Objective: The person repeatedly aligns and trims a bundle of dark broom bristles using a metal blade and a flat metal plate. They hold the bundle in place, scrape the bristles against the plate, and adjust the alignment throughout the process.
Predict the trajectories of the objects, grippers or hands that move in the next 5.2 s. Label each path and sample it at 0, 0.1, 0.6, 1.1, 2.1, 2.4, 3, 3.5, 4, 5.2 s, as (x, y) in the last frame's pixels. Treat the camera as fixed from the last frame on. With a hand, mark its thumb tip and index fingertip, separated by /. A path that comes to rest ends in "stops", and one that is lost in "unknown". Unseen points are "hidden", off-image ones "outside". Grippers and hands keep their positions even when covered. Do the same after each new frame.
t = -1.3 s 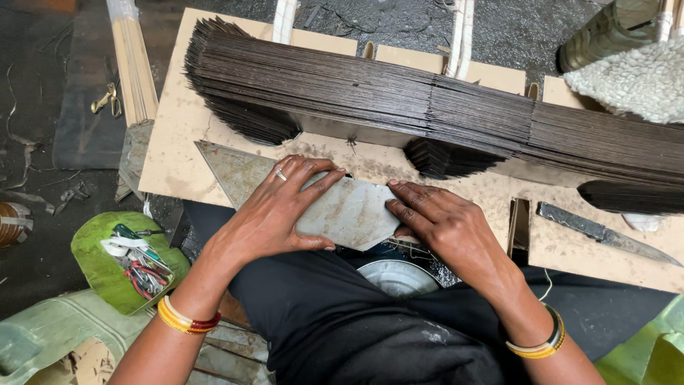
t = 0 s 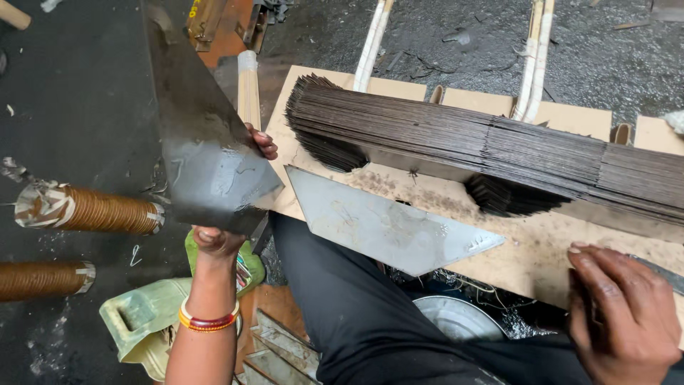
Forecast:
rust-stained trapezoid metal plate: (203, 134) (214, 138) (380, 231) (380, 228) (384, 219) (367, 202) (361, 198) (391, 227) (374, 211) (384, 233)
light grey trapezoid metal plate: hidden hidden hidden hidden hidden hidden hidden (471, 274) (455, 253) (478, 284)
left hand: (210, 230)/(249, 132) (192, 195)/(249, 130) (374, 270)/(382, 197) (377, 267)/(389, 199) (363, 253)/(360, 181) (351, 241)/(341, 164) (343, 243)/(333, 161) (370, 258)/(383, 197) (349, 248)/(364, 189) (365, 263)/(381, 207)
right hand: (580, 279)/(579, 263) (608, 280)/(605, 264) (511, 264)/(511, 239) (514, 254)/(510, 228) (473, 205)/(460, 176) (446, 169)/(435, 145) (427, 161)/(418, 140) (497, 237)/(499, 205) (495, 242)/(493, 227) (445, 214)/(455, 205)

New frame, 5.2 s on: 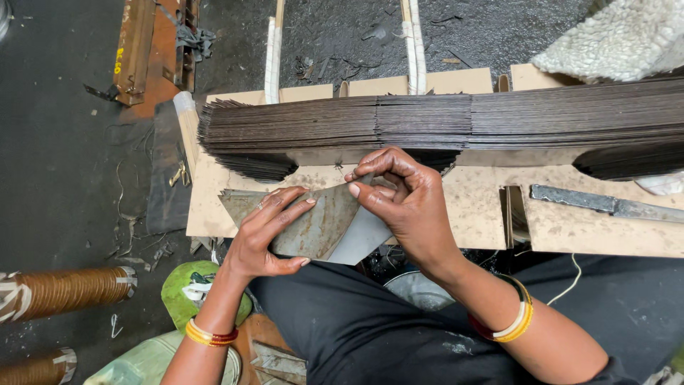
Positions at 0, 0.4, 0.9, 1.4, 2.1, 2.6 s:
rust-stained trapezoid metal plate: (312, 222) (303, 208) (302, 216) (314, 233) (314, 226) (299, 240)
left hand: (310, 257)/(309, 200) (288, 250)/(282, 188) (298, 256)/(284, 198) (316, 250)/(342, 221) (326, 245)/(348, 217) (296, 250)/(325, 234)
right hand: (356, 189)/(361, 179) (376, 173)/(366, 165) (388, 191)/(372, 168) (480, 249)/(490, 212) (626, 237)/(631, 214) (637, 213)/(662, 200)

